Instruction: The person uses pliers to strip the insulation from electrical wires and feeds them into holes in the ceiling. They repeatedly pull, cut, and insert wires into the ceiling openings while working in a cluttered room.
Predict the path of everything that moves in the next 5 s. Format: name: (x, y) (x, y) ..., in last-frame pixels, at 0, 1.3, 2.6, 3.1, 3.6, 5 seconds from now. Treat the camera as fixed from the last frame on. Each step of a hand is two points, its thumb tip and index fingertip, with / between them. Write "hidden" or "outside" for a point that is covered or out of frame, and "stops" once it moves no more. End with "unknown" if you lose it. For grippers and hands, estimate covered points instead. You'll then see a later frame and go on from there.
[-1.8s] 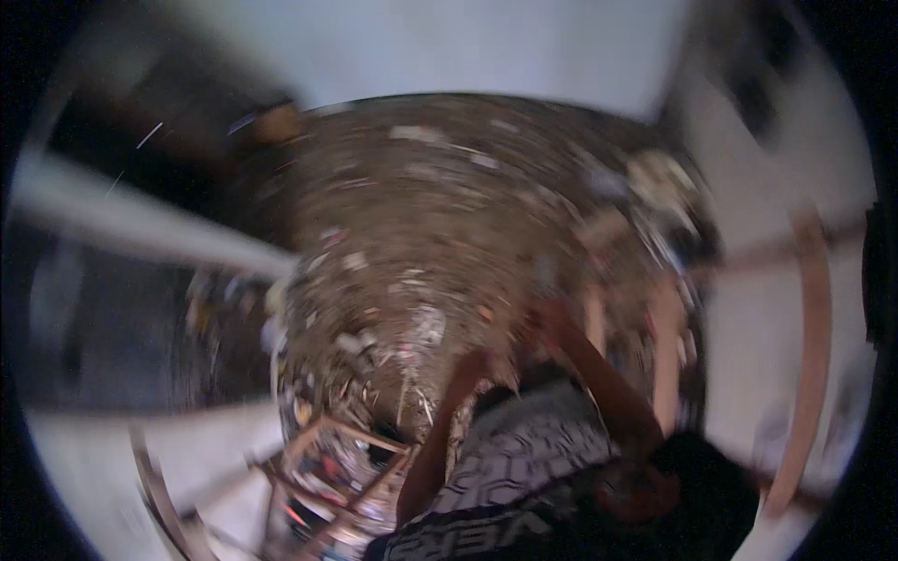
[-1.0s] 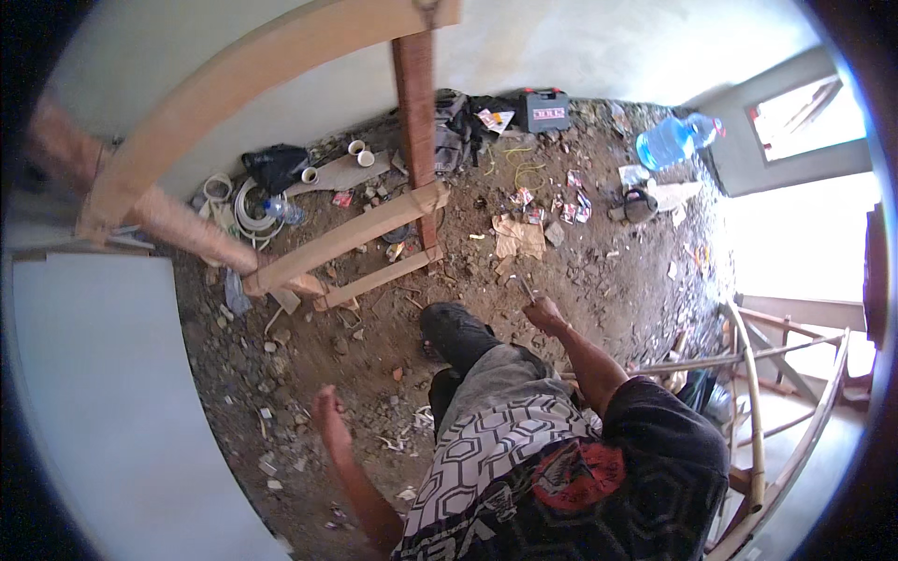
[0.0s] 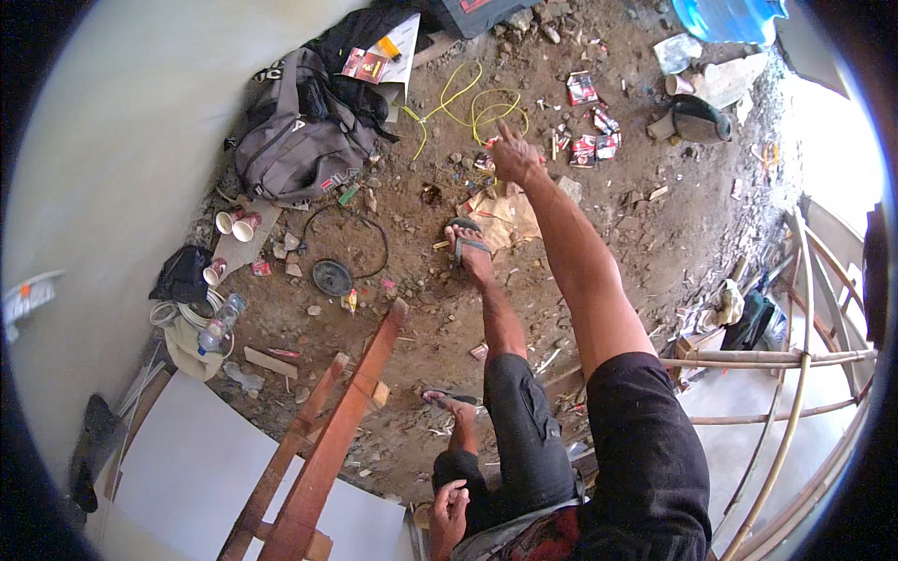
red-handled snips: (495, 142) outside (463, 560) outside outside (666, 536)
yellow electrical wire: (470, 109) (529, 406) (453, 484) (547, 498) (585, 526) (661, 500)
left hand: (463, 490)/(463, 482) outside/(492, 538) (549, 479)/(556, 472) (567, 519)/(570, 510) (603, 554)/(602, 549) (658, 532)/(659, 529)
right hand: (502, 167)/(500, 152) outside (472, 556)/(473, 555) outside/(530, 560) outside (668, 535)/(671, 532)

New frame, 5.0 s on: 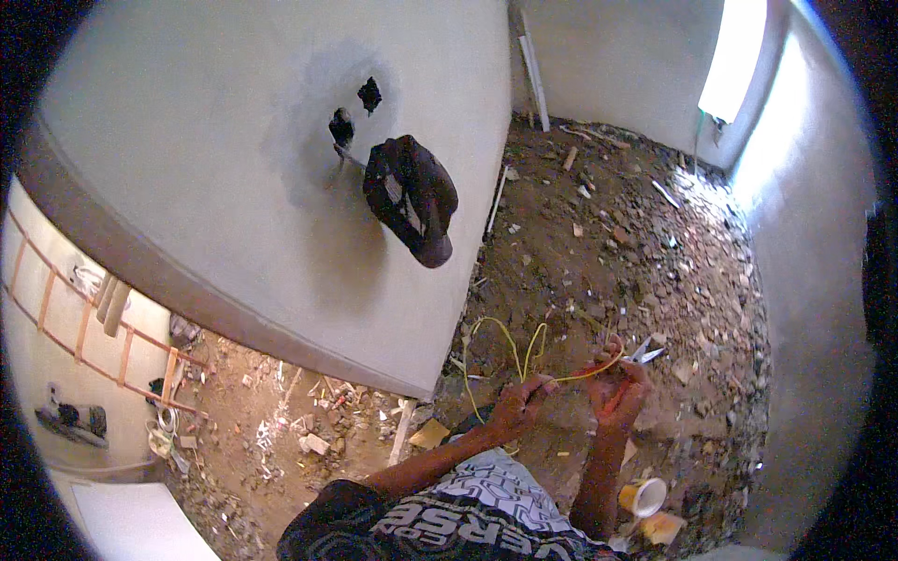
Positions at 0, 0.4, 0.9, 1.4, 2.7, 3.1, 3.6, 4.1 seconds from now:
red-handled snips: (636, 360) (635, 263) (557, 191) (537, 130) (512, 137) (508, 123) (511, 115) (527, 140)
yellow electrical wire: (540, 367) (543, 292) (532, 214) (536, 168) (514, 163) (517, 137) (522, 136) (522, 163)
left hand: (548, 389)/(552, 382) (557, 317)/(561, 303) (551, 246)/(544, 239) (557, 190)/(542, 194) (513, 190)/(513, 193) (496, 123)/(502, 128) (469, 141)/(462, 148) (349, 125)/(322, 147)
right hand: (627, 351)/(616, 336) (629, 260)/(614, 253) (548, 197)/(538, 204) (536, 140)/(527, 144) (504, 145)/(500, 151) (511, 134)/(506, 140) (512, 124)/(508, 131) (524, 147)/(519, 154)

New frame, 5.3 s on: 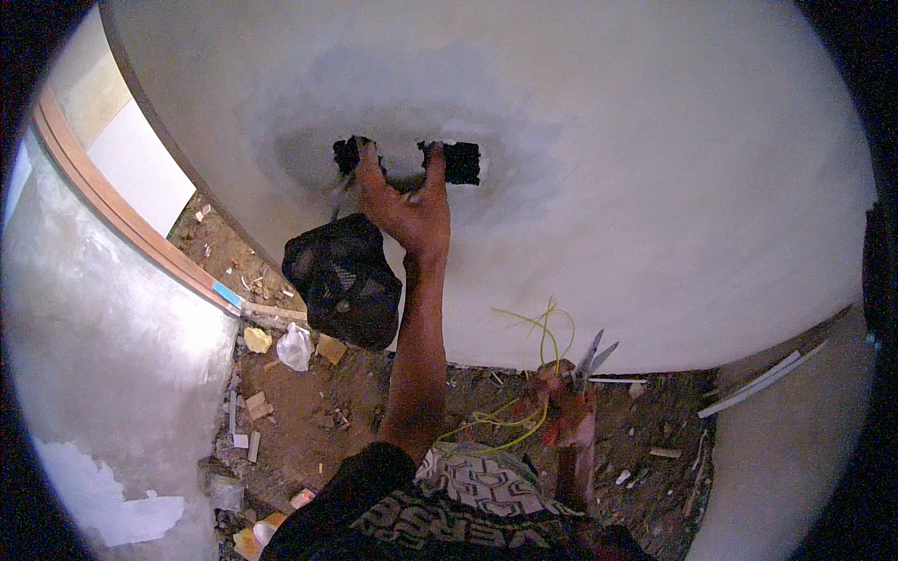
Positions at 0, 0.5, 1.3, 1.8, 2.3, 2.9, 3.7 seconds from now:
red-handled snips: (579, 377) (590, 389) (532, 386) (507, 353) (523, 317) (550, 330) (540, 332)
yellow electrical wire: (540, 393) (532, 396) (456, 388) (451, 363) (485, 364) (510, 374) (502, 381)
left hand: (435, 152)/(366, 142) (489, 275)/(465, 232) (466, 283)/(485, 284) (446, 252)/(464, 249) (466, 242)/(464, 228) (441, 159)/(378, 142) (428, 162)/(388, 147)
right hand: (550, 381)/(550, 372) (592, 392)/(562, 377) (517, 388)/(511, 362) (474, 344)/(471, 334) (508, 304)/(478, 280) (526, 324)/(505, 303) (518, 333)/(496, 310)

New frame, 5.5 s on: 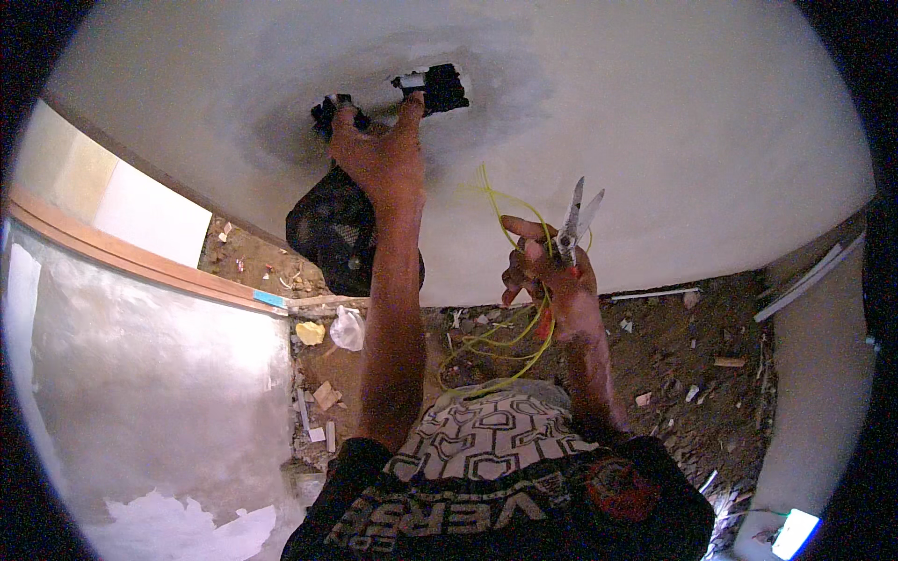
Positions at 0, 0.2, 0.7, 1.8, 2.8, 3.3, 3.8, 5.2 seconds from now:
red-handled snips: (567, 243) (582, 248) (589, 263) (565, 262) (560, 258) (559, 259) (579, 261) (406, 320)
yellow electrical wire: (526, 316) (533, 320) (543, 331) (529, 328) (534, 325) (531, 326) (540, 326) (368, 370)
left hand: (415, 101)/(367, 105) (406, 96)/(348, 101) (410, 110)/(343, 106) (427, 93)/(356, 98) (420, 99)/(358, 101) (428, 105)/(367, 106) (425, 149)/(373, 140) (406, 355)/(414, 350)
right hand: (532, 249)/(510, 226) (545, 250)/(525, 226) (558, 267)/(537, 241) (529, 269)/(509, 244) (535, 271)/(508, 246) (525, 270)/(504, 247) (544, 267)/(522, 243) (442, 209)/(461, 174)

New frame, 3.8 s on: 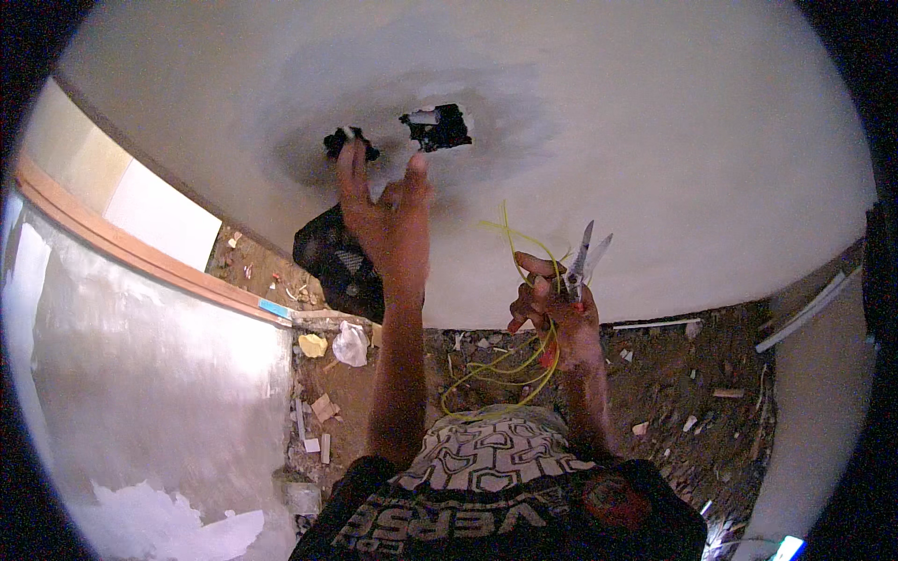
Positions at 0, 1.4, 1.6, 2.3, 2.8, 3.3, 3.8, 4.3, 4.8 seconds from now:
red-handled snips: (574, 280) (401, 331) (424, 367) (430, 302) (428, 282) (427, 283) (433, 281) stops
yellow electrical wire: (533, 344) (363, 379) (370, 388) (384, 338) (433, 339) (443, 348) stops
short white conduit piece: (422, 118) hidden hidden hidden hidden hidden (412, 123) (417, 134) (422, 147)
left hand: (427, 167)/(379, 157) (399, 364)/(408, 360) (413, 393)/(419, 385) (420, 332)/(421, 325) (420, 314)/(426, 302) (423, 316)/(425, 304) (424, 312)/(429, 303) (429, 304)/(435, 296) (434, 304)/(443, 297)
right hand: (539, 285)/(519, 263) (436, 224)/(458, 192) (474, 156)/(466, 136) (444, 137)/(445, 131) (436, 130)/(434, 114) (426, 130)/(423, 95) (423, 140)/(430, 125) (417, 137)/(420, 121) (431, 166)/(442, 150)

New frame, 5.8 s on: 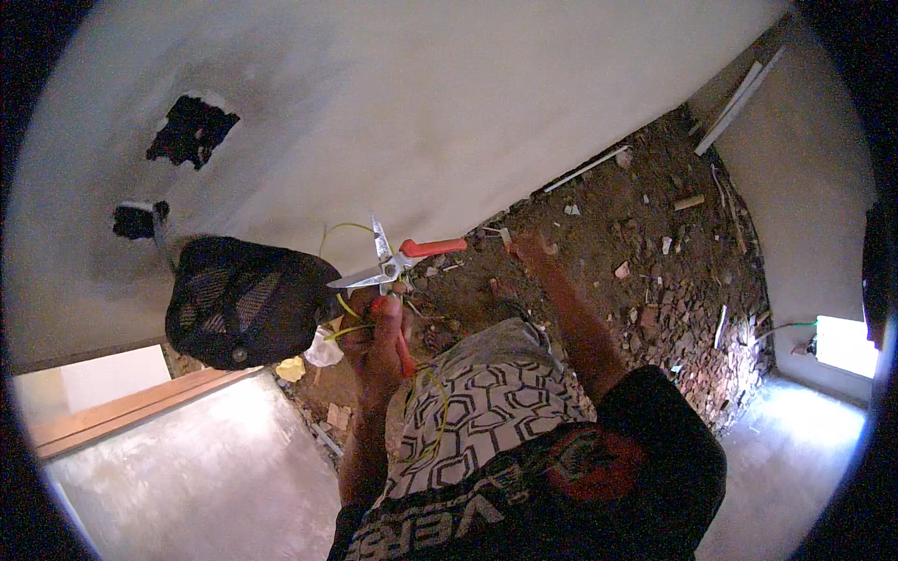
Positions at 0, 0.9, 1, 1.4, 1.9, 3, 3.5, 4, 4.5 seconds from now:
red-handled snips: (391, 268) (499, 241) (506, 238) (568, 216) (492, 269) (517, 269) (521, 167) (500, 161) (499, 177)
yellow electrical wire: (386, 330) (438, 307) (431, 318) (421, 344) (411, 355) (438, 311) (439, 338) (447, 326) (438, 349)
left hand: (391, 297)/(391, 284) (470, 261)/(482, 259) (435, 250)/(460, 247) (312, 202)/(377, 201) (261, 230)/(331, 221) (331, 217)/(354, 180) (425, 185)/(427, 195) (445, 229)/(463, 222) (184, 363)/(163, 346)
right hand: (499, 243)/(507, 240) (533, 253)/(458, 235) (531, 255)/(468, 226) (514, 233)/(509, 218) (430, 301)/(433, 254) (475, 274)/(463, 255) (432, 186)/(439, 172) (429, 179)/(435, 181) (435, 189)/(456, 186)

